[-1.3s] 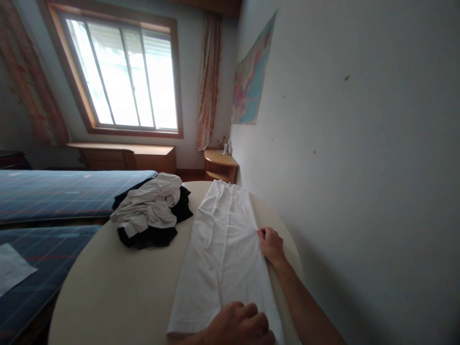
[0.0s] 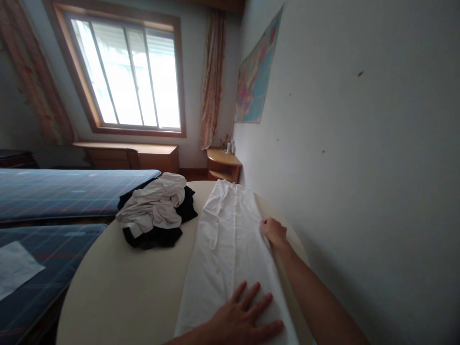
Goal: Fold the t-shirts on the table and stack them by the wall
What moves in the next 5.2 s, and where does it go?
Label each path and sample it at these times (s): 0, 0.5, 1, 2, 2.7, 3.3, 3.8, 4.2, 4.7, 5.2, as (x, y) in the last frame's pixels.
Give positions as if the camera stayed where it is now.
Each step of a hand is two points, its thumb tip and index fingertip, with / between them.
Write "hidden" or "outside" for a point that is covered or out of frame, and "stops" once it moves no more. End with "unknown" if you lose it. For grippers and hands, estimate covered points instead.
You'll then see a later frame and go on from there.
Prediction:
white t-shirt: (233, 251) (233, 251) (233, 251) (230, 244) (230, 244) (231, 245) (231, 244) (231, 245) (233, 245) (226, 261)
left hand: outside/(283, 326) (260, 339)/(271, 332) (211, 274)/(225, 279) (215, 301)/(225, 303) (222, 319)/(231, 323) (227, 324)/(236, 329) (232, 328)/(239, 327) (208, 252)/(215, 243) (198, 233)/(205, 233) (203, 242)/(208, 229)
right hand: (264, 222)/(265, 224) (239, 233)/(240, 222) (226, 222)/(226, 222) (226, 214)/(220, 208) (230, 208)/(230, 209) (228, 213)/(232, 206) (231, 216)/(233, 206) (231, 218)/(226, 210) (211, 324)/(191, 287) outside

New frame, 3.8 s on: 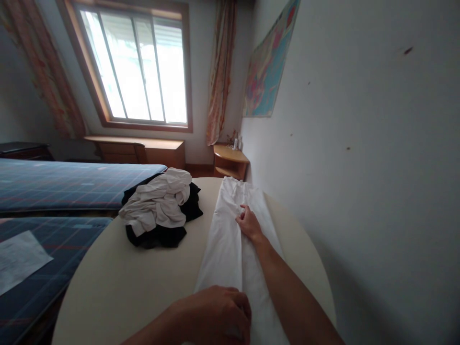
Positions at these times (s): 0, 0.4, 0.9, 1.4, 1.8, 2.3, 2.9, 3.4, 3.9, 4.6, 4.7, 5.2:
white t-shirt: (239, 249) (239, 250) (241, 252) (233, 269) (232, 262) (232, 257) (232, 259) (231, 262) (231, 262) (232, 263) (232, 262) (231, 258)
left hand: outside (214, 257)/(221, 247) (203, 235)/(210, 235) (208, 244)/(214, 230) unknown
right hand: (238, 217)/(240, 206) (238, 219)/(233, 210) (215, 343)/(194, 297) outside (225, 206)/(227, 202) (227, 198)/(224, 196) (221, 217)/(223, 199) (224, 217)/(227, 210) (228, 220)/(229, 216) (230, 219)/(230, 214) (229, 219)/(226, 211) (211, 207)/(215, 199)

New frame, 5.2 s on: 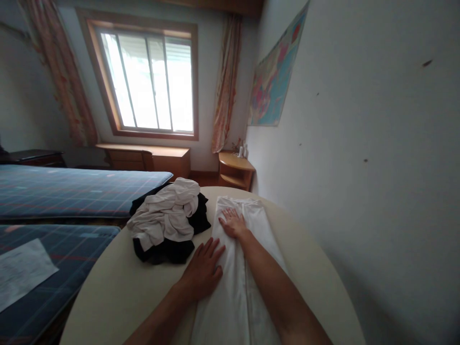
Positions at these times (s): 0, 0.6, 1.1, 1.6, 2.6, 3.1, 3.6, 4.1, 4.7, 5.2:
white t-shirt: (241, 275) (241, 275) (243, 273) (242, 265) (247, 280) (249, 281) (248, 277) (248, 276) (256, 289) (247, 265)
left hand: (217, 269)/(225, 248) (217, 268)/(225, 247) (220, 261)/(224, 246) (227, 276)/(229, 254) outside outside outside outside (213, 301)/(221, 292) (227, 295)/(233, 278)
right hand: (219, 218)/(223, 210) (227, 242)/(231, 227) (231, 237)/(231, 225) (230, 229)/(231, 222) outside outside outside outside (329, 336)/(315, 336) (269, 311)/(261, 288)

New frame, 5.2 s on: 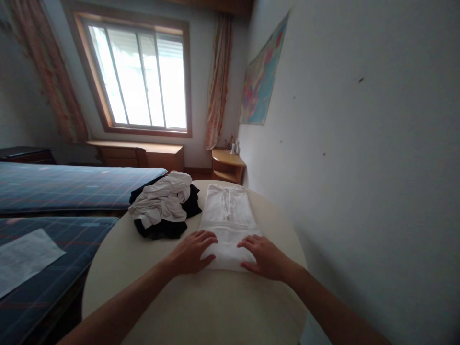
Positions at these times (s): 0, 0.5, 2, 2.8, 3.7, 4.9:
white t-shirt: (229, 234) (226, 250) (226, 266) (225, 247) (223, 271) (221, 268)
left hand: (213, 255)/(218, 244) (195, 300)/(200, 299) (204, 221)/(204, 221) (205, 201)/(208, 192) (213, 236)/(211, 221) (213, 225)/(218, 221)
right hand: (243, 263)/(239, 250) (250, 308)/(247, 308) (247, 220)/(246, 221) (240, 200)/(237, 196) (226, 232)/(230, 226) (227, 226)/(226, 223)

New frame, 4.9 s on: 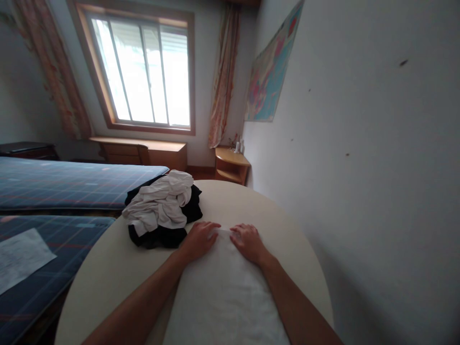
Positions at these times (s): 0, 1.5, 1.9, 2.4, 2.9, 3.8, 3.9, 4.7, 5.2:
white t-shirt: (224, 286) (229, 270) (231, 255) (230, 278) (229, 279) (228, 281) (226, 280) (228, 275) (265, 233)
left hand: (216, 233)/(221, 229) (208, 211)/(210, 206) (205, 210)/(208, 205) (177, 294)/(196, 283) (184, 294)/(200, 283) (214, 259)/(217, 246) (221, 263)/(223, 241) (201, 241)/(209, 233) (208, 259)/(209, 244)
right hand: (232, 235)/(230, 231) (257, 218)/(254, 214) (265, 215)/(262, 211) (279, 305)/(262, 291) (258, 303)/(258, 297) (243, 258)/(241, 251) (233, 257)/(233, 239) (217, 317)/(208, 276) (240, 232)/(246, 222)

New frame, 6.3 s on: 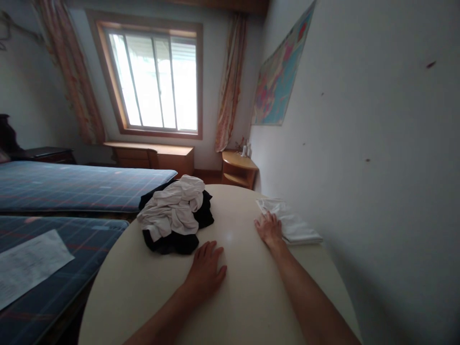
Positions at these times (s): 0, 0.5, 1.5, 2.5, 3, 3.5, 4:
pale beige t-shirt: (173, 207) (173, 207) (197, 226) (225, 293) (224, 292) (223, 289) (224, 295)
left hand: (222, 267)/(222, 250) (217, 249)/(216, 234) (227, 253)/(237, 243) (233, 262)/(234, 235) (220, 238)/(226, 239) (205, 225)/(206, 227) (219, 252)/(211, 230)
right hand: (257, 220)/(261, 214) (248, 239)/(251, 229) (247, 237)/(245, 232) (246, 244)/(244, 238) (255, 230)/(248, 231) (249, 237)/(248, 227) (258, 236)/(256, 262)

